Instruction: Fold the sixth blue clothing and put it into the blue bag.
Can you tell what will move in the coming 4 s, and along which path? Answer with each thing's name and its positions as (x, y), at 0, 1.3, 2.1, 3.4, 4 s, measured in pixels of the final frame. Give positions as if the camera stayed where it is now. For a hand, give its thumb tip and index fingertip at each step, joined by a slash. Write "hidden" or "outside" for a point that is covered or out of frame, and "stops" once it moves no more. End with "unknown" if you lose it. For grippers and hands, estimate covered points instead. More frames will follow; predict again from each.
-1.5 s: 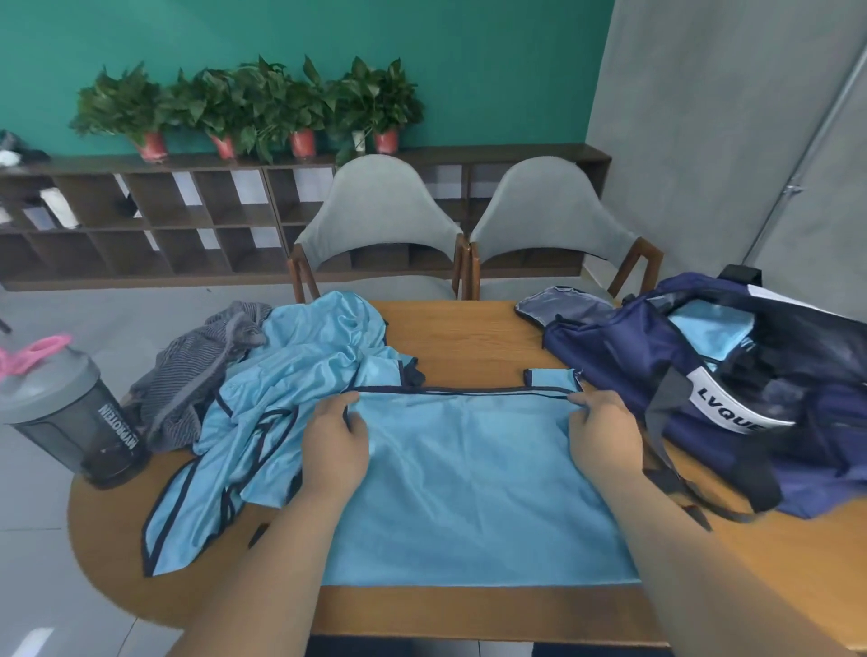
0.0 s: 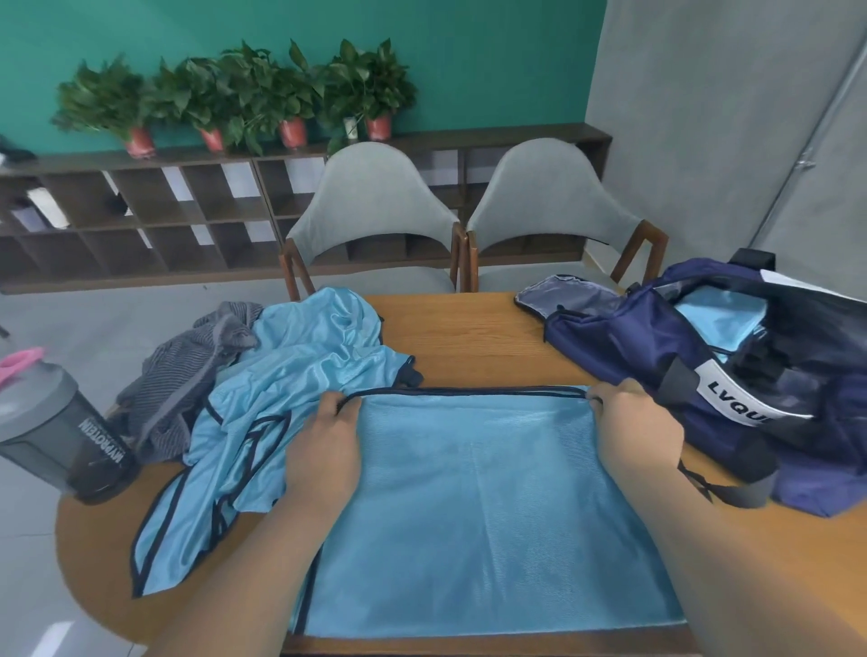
light blue sports vest with black trim: (481, 508) (472, 491) (476, 504) (455, 484) (455, 491)
left hand: (337, 441)/(350, 408) (409, 474)/(371, 433) (401, 541)/(389, 474) (611, 537)/(604, 501) (669, 639)/(675, 609)
right hand: (611, 421)/(593, 402) (520, 470)/(541, 431) (565, 519)/(570, 468) (588, 403)/(579, 384) (593, 401)/(591, 389)

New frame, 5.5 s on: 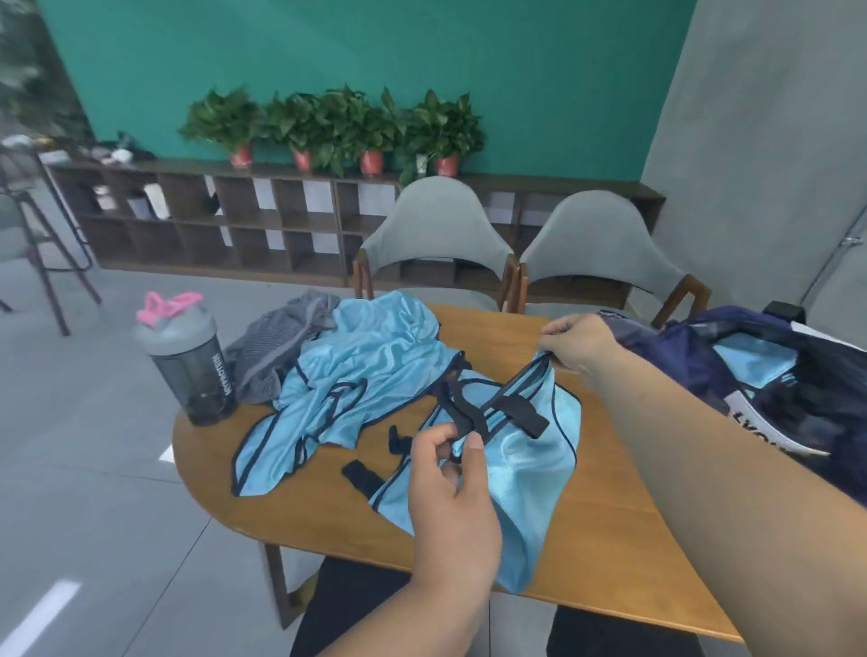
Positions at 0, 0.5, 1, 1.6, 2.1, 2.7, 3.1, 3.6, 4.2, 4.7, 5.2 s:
light blue sports vest with black trim: (512, 467) (474, 484) (486, 483) (549, 483) (552, 484) (528, 461) (533, 457) (536, 461) (533, 454) (537, 452) (531, 448)
left hand: (473, 433)/(466, 427) (385, 471)/(377, 467) (398, 454)/(383, 437) (457, 418)/(452, 419) (526, 482)/(523, 454) (488, 419)/(488, 387) (520, 453)/(504, 404) (513, 429)/(492, 389) (521, 441)/(492, 390) (536, 469)/(517, 413) (575, 484)/(564, 426)
right hand: (540, 347)/(540, 339) (467, 374)/(470, 365) (512, 409)/(500, 402) (586, 437)/(592, 423) (572, 438)/(576, 434) (574, 437)/(572, 411) (572, 442)/(578, 410) (529, 411)/(512, 379) (554, 411)/(556, 388) (565, 429)/(578, 398) (628, 431)/(614, 412)

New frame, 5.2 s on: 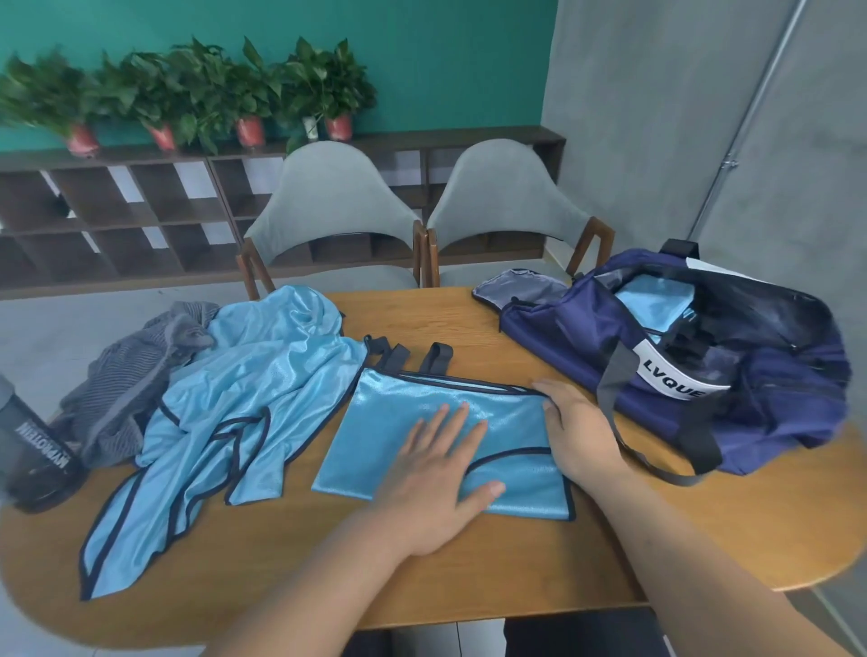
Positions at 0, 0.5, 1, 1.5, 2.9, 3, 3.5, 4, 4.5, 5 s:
light blue sports vest with black trim: (454, 444) (440, 444) (440, 443) (441, 446) (405, 454) (401, 454) (396, 437) (411, 435) (418, 437) (425, 431)
left hand: (499, 483)/(483, 416) (551, 521)/(536, 464) (566, 534)/(564, 491) (546, 520)/(562, 514) (349, 489)/(356, 479) (352, 486)/(356, 480) (345, 476)/(345, 452) (367, 479)/(377, 476) (384, 443)/(385, 404) (363, 426)/(366, 395)
right hand: (550, 402)/(535, 383) (547, 408)/(545, 392) (536, 406)/(552, 396) (539, 411)/(548, 394) (384, 379)/(389, 368) (384, 378)/(391, 366) (392, 444)/(372, 410) (433, 494)/(429, 463) (461, 501)/(454, 494) (354, 477)/(381, 444)

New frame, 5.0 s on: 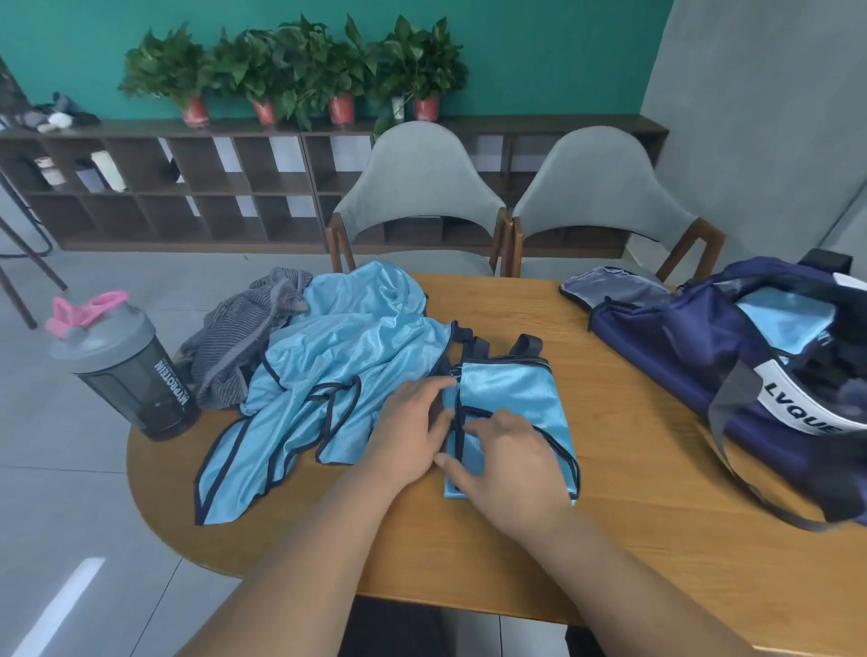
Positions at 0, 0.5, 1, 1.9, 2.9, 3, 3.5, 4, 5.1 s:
light blue sports vest with black trim: (512, 423) (509, 428) (504, 428) (512, 443) (511, 426) (510, 426) (513, 423) (514, 416) (506, 420)
left hand: (448, 408)/(453, 378) (447, 408)/(453, 376) (488, 498)/(484, 481) (509, 408)/(497, 365) (484, 442)/(483, 394) (478, 438)/(480, 393) (496, 486)/(497, 459) (478, 449)/(474, 428) (472, 380)/(470, 379)
right hand: (440, 456)/(466, 428) (461, 457)/(456, 453) (537, 498)/(544, 473) (514, 406)/(516, 367) (531, 459)/(539, 402) (536, 465)/(538, 408) (546, 481)/(548, 472) (568, 457)/(565, 444) (556, 400)/(552, 401)

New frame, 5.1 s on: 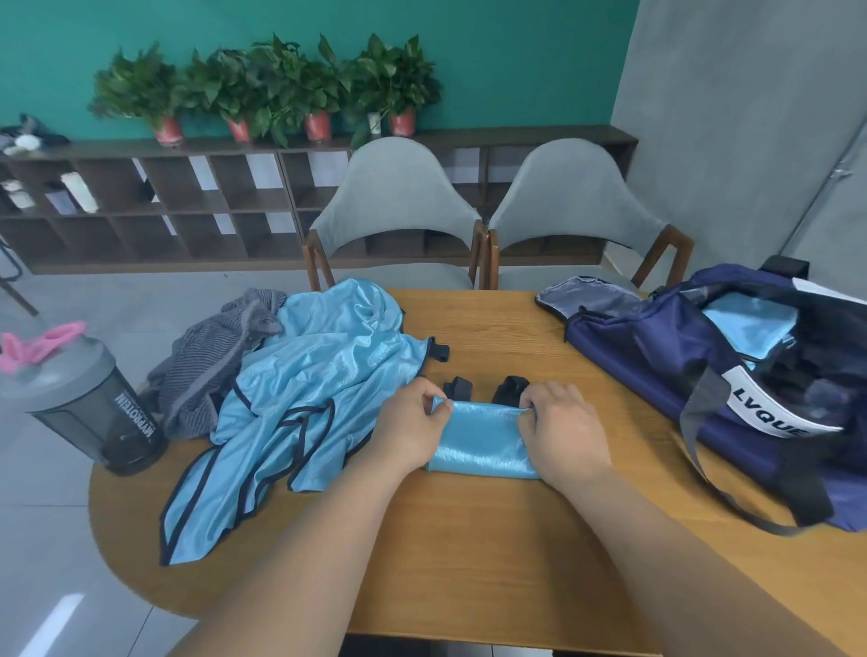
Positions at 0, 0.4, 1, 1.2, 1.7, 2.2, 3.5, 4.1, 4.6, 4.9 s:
light blue sports vest with black trim: (484, 436) (503, 438) (485, 433) (481, 435) (482, 441) (505, 449) (738, 396) (820, 341) (835, 351) (841, 369)
left hand: (448, 398)/(446, 396) (484, 434)/(495, 408) (478, 436)/(461, 388) (476, 436)/(446, 387) (444, 418)/(429, 378) (450, 416)/(444, 400) (699, 357)/(699, 343) (792, 320)/(749, 290) (776, 333)/(786, 305) (763, 356)/(757, 347)
right hand: (532, 414)/(529, 415) (540, 422)/(527, 406) (499, 432)/(509, 388) (498, 432)/(511, 388) (476, 404)/(479, 397) (536, 430)/(555, 457) (772, 370)/(788, 335) (828, 344)/(836, 321) (847, 368)/(845, 350) outside

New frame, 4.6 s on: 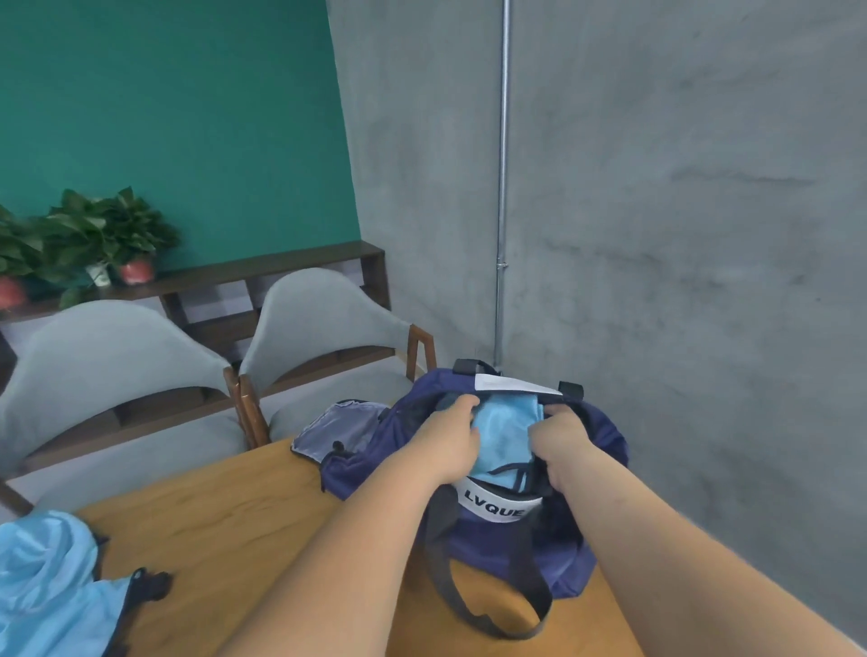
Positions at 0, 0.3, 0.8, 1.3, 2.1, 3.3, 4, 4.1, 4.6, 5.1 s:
light blue sports vest with black trim: (508, 436) (521, 445) (514, 453) (530, 460) (534, 445) (529, 454) (529, 466) stops
left hand: (472, 430)/(475, 399) (477, 448)/(475, 437) (495, 481)/(492, 432) (510, 515)/(499, 453) (567, 516)/(556, 536) (476, 494)/(486, 449) (471, 469)/(460, 427) (456, 475)/(445, 428) (309, 590)/(299, 503) outside
right hand: (532, 435)/(528, 418) (554, 443)/(559, 426) (545, 434)/(541, 414) (509, 467)/(518, 437) (514, 475)/(516, 429) (526, 466)/(535, 434) (521, 469)/(527, 427) (517, 467)/(512, 420) (356, 518)/(357, 458) outside/(138, 648)

